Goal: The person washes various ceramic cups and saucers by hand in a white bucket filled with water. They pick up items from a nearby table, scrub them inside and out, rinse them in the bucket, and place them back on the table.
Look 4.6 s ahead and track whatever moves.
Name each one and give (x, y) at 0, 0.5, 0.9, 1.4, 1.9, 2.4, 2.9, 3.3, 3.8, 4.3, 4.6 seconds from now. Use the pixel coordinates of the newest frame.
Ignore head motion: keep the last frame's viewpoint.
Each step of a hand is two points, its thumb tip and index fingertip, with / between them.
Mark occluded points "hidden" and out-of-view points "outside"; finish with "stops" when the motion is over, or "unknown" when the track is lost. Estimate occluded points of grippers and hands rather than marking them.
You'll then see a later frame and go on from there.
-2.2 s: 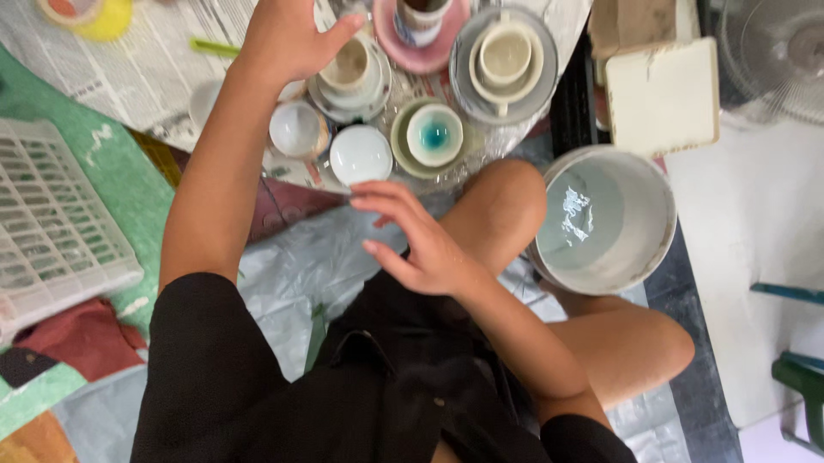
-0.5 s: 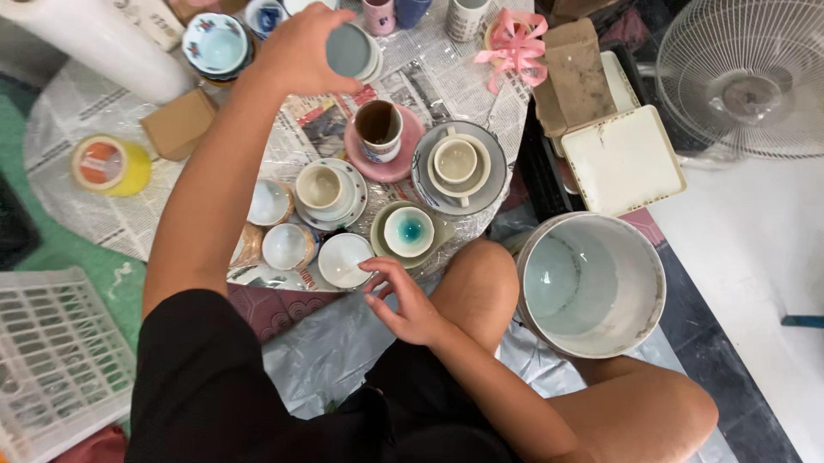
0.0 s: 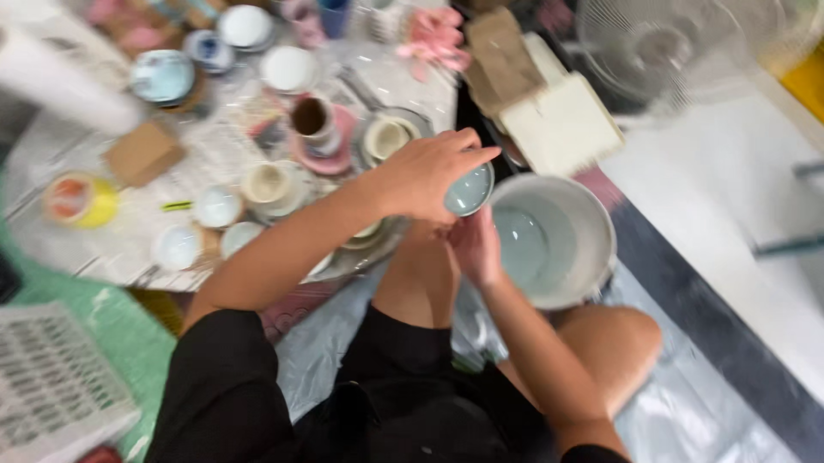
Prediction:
small blue-grey saucer: (466, 186) (563, 203) (536, 213) (528, 221) (524, 226) (525, 219) (521, 224) stops
left hand: (453, 218)/(495, 152) (549, 181)/(561, 160) (539, 199)/(539, 177) (537, 211)/(543, 187) (533, 214)/(535, 193) (529, 216)/(533, 195) (526, 217)/(530, 197) (526, 217)/(528, 197) stops
right hand: (488, 210)/(462, 187) (577, 197)/(576, 192) (527, 227)/(532, 219) (516, 223)/(518, 228) (507, 224)/(501, 225) (511, 231)/(506, 226) (506, 234)/(512, 230) (511, 232)/(507, 224) (510, 235)/(506, 225) (502, 229)/(507, 229) (505, 220)/(503, 219)

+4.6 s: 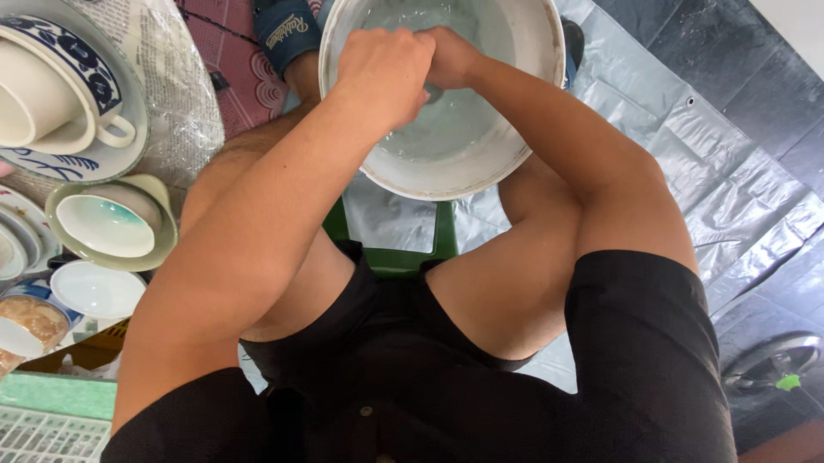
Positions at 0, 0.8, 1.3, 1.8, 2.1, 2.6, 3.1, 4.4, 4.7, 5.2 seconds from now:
small blue-grey saucer: (431, 90) (429, 78) (430, 70) (434, 85) (427, 84) (430, 75) (434, 73) (442, 63) (446, 47) (451, 23)
left hand: (418, 99)/(409, 60) (419, 90)/(413, 53) (417, 94)/(411, 55) (416, 94)/(412, 56) (416, 87)/(410, 56) (413, 92)/(412, 55) (418, 95)/(413, 62) (436, 72)/(412, 62) (441, 75)/(426, 16) (427, 53)/outside
right hand: (409, 71)/(408, 66) (416, 65)/(413, 67) (425, 73)/(417, 60) (422, 77)/(422, 62) (420, 77)/(412, 75) (421, 71)/(416, 62) (426, 65)/(424, 59) (436, 42)/(436, 45) (441, 43)/(444, 23) (450, 36)/outside

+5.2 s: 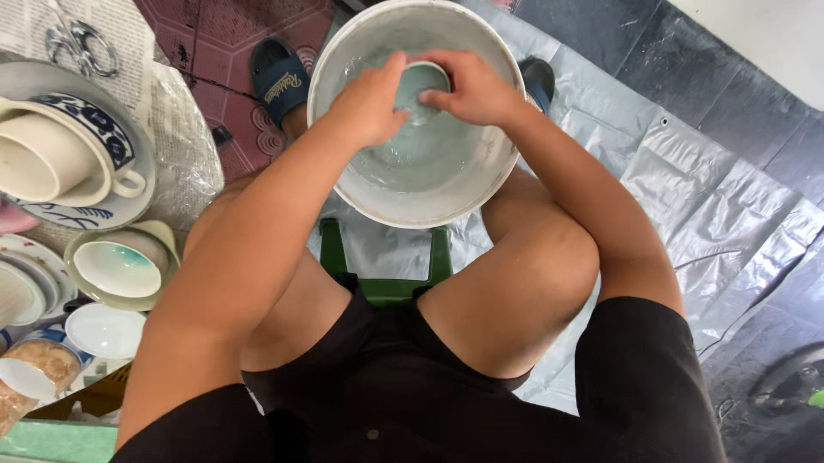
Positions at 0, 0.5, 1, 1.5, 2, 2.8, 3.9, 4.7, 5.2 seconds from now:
small blue-grey saucer: (422, 91) (456, 91) (442, 91) (439, 70) (186, 144) (37, 350) outside stops
left hand: (406, 115)/(403, 61) (387, 134)/(394, 80) (414, 121)/(399, 89) (417, 106)/(402, 104) (185, 180)/(209, 185) (65, 339)/(102, 336) outside outside outside
right hand: (424, 101)/(410, 73) (474, 110)/(461, 81) (454, 82)/(452, 54) (442, 68)/(443, 44) (208, 130)/(183, 71) (162, 366)/(111, 353) (163, 384)/(134, 371) (146, 411)/(114, 381) (151, 398)/(121, 375)

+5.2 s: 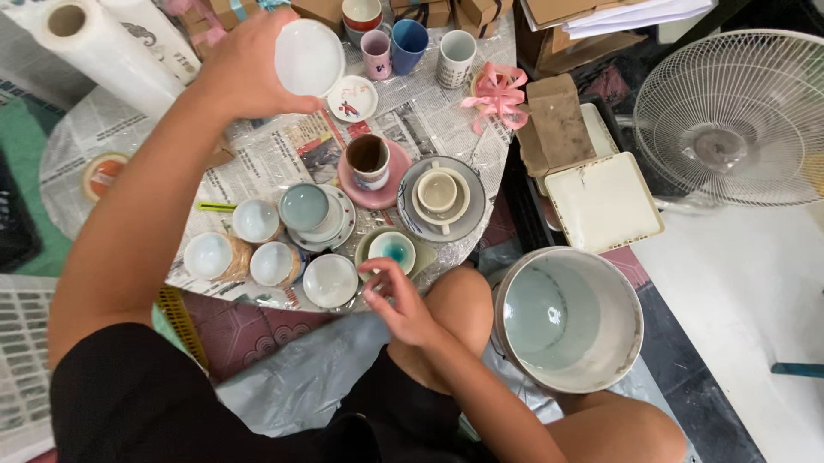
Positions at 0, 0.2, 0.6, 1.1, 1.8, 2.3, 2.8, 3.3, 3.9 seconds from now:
small plain white saucer: (309, 58) (402, 136) (618, 263) (587, 276) (567, 275) (590, 268) (588, 271) (579, 270) (544, 288)
left hand: (320, 112)/(300, 27) (389, 187)/(405, 87) (606, 278)/(626, 235) (567, 266)/(568, 250) (556, 275)/(551, 248) (586, 270)/(588, 249) (580, 278)/(590, 253) (556, 277)/(575, 249) (540, 275)/(544, 260)
right hand: (367, 295)/(364, 267) (410, 284)/(395, 244) (619, 255)/(618, 242) (592, 274)/(593, 267) (571, 275)/(565, 268) (597, 268)/(588, 260) (592, 272)/(584, 265) (583, 274)/(581, 265) (553, 283)/(549, 274)

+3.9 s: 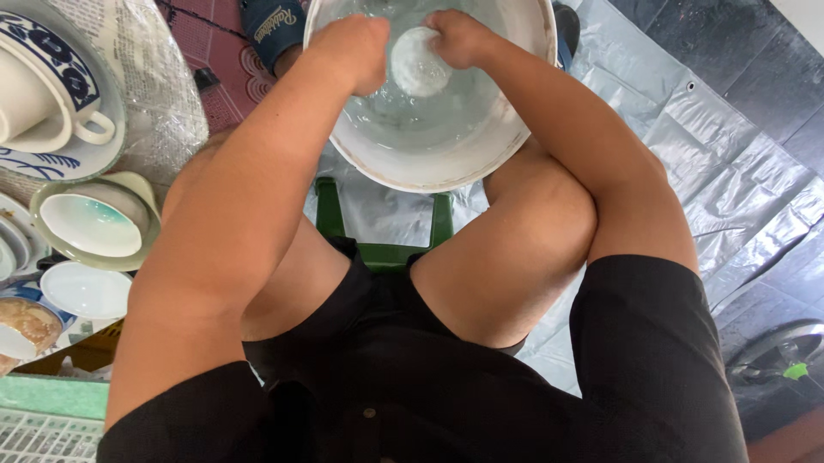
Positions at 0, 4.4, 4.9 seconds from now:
left hand: (381, 69)/(377, 38) (417, 31)/(394, 31) (355, 71)/(357, 44)
right hand: (428, 43)/(420, 31) (430, 19)/(427, 23) unknown

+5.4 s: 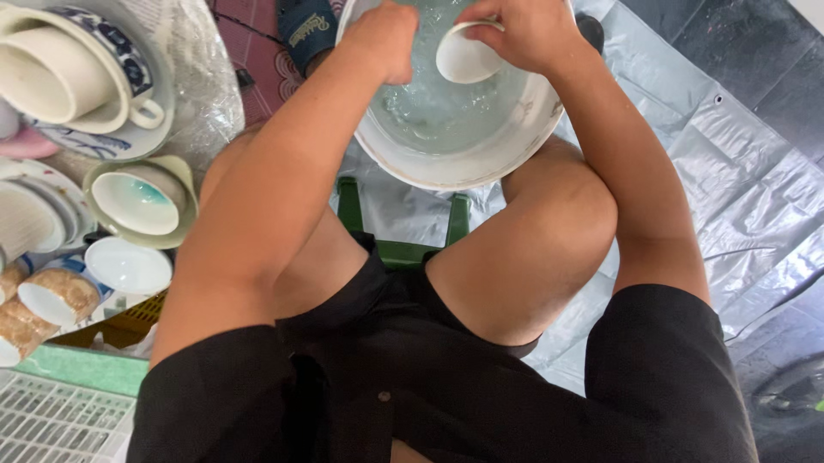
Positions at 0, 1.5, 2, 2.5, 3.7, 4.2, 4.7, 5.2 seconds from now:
small plain white saucer: (470, 53) hidden hidden (98, 133) outside outside hidden hidden
white saucer with red painted figure: hidden hidden hidden hidden outside (379, 71) (518, 1) (485, 44)
right hand: (473, 26)/(470, 10) (410, 37)/outside (371, 90)/(369, 33) (245, 248)/(229, 174) (185, 361)/(139, 300) (477, 84)/(467, 2) outside (482, 23)/(492, 16)

